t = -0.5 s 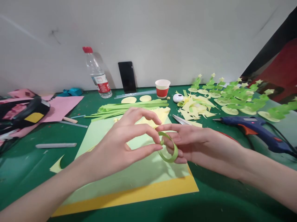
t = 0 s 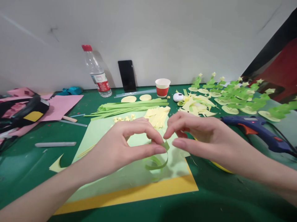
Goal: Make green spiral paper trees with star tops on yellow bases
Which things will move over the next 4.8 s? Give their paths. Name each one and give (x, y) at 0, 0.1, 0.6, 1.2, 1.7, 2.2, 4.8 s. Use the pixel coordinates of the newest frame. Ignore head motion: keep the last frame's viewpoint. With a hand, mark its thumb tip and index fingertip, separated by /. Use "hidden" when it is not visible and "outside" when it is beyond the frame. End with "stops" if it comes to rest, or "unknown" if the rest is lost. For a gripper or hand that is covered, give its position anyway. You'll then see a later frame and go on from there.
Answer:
green spiral paper strip: (159, 158) (160, 160) (162, 162) (168, 150) (187, 128) (176, 129) (176, 135)
left hand: (165, 149)/(159, 155) (166, 151)/(159, 154) (170, 155)/(162, 156) (162, 128)/(169, 135) (177, 148)/(178, 148) (178, 160)/(166, 142) unknown
right hand: (167, 141)/(166, 145) (165, 144)/(166, 148) (168, 150)/(169, 152) (175, 136)/(182, 143) (196, 108)/(202, 113) (186, 109)/(191, 113) (180, 124)/(187, 128)

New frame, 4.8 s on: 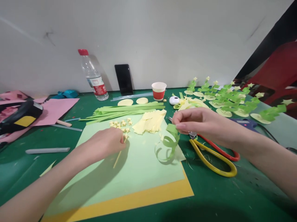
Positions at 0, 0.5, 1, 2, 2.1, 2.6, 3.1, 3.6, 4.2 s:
green spiral paper strip: (170, 141) (168, 138) (162, 157) (162, 152) (158, 168) (171, 156) (173, 153) (181, 149) (170, 153)
yellow stick with paper star top: hidden hidden (172, 105) (163, 120) (165, 123) (165, 125) (172, 133) (174, 131) (175, 131)
right hand: (173, 130)/(181, 133) (171, 133)/(176, 132) (165, 149)/(171, 156) (167, 136)/(173, 143) (168, 136)/(173, 143) (169, 135)/(172, 137) (168, 139)/(173, 137) (167, 132)/(174, 136) (169, 135)/(174, 138)

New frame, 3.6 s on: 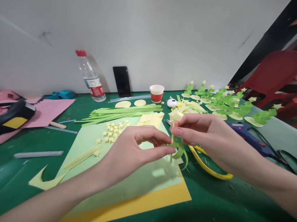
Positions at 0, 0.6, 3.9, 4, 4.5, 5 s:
green spiral paper strip: (179, 152) (168, 157) (170, 173) stops
yellow stick with paper star top: (173, 134) (173, 135) (174, 156) stops
blue hot glue gun: (245, 135) (245, 135) hidden hidden hidden (236, 129)
left hand: (175, 148)/(175, 150) (172, 149)/(174, 156) (178, 170)/(177, 172) (178, 167)/(177, 172) (178, 164)/(178, 169) (178, 168)/(177, 173)

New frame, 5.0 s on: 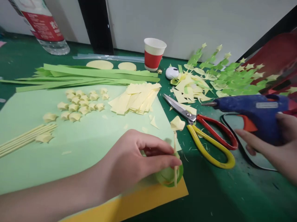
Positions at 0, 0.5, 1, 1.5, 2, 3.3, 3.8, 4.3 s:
blue hot glue gun: (258, 113) (280, 118) hidden hidden hidden hidden hidden hidden
left hand: (181, 166)/(180, 176) (185, 160)/(187, 173) unknown
right hand: (236, 127)/(258, 126) (245, 129)/(244, 128) unknown

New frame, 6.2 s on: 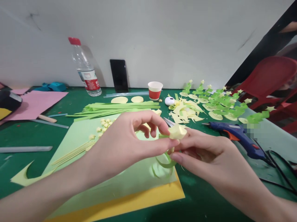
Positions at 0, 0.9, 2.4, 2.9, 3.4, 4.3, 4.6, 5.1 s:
green spiral paper strip: (165, 162) (166, 160) (179, 143) (179, 144) (179, 142) (175, 143) (178, 140) (167, 155)
yellow stick with paper star top: (174, 143) (174, 143) (176, 157) (177, 157) (174, 156) (172, 153) (173, 152) (164, 166)
left hand: (173, 140)/(166, 142) (171, 138)/(171, 129) (163, 146)/(167, 160) (161, 144)/(171, 168) unknown
right hand: (170, 156)/(168, 164) (172, 153)/(171, 161) (192, 154)/(188, 171) (193, 154)/(185, 166) (194, 155)/(193, 171) (186, 153)/(186, 170) (184, 152)/(187, 170) (190, 156)/(189, 181)

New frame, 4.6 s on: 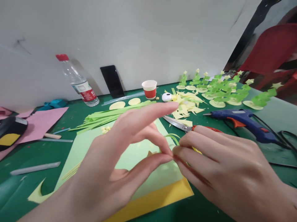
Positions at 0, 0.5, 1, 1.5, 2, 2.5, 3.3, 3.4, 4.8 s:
green spiral paper strip: (171, 141) (161, 158) (163, 163) (163, 165) (160, 167) (163, 166) (162, 166) (161, 166) (152, 170)
yellow stick with paper star top: (166, 155) (162, 169) (164, 177) (165, 179) (167, 178) (171, 177) (170, 177) (171, 177) hidden
right hand: (180, 152)/(188, 169) (186, 156)/(190, 182) (190, 159)/(191, 184) (186, 157)/(179, 176) (188, 163)/(177, 176) (185, 173)/(176, 175) (185, 168)/(177, 175) (187, 170)/(177, 175) unknown

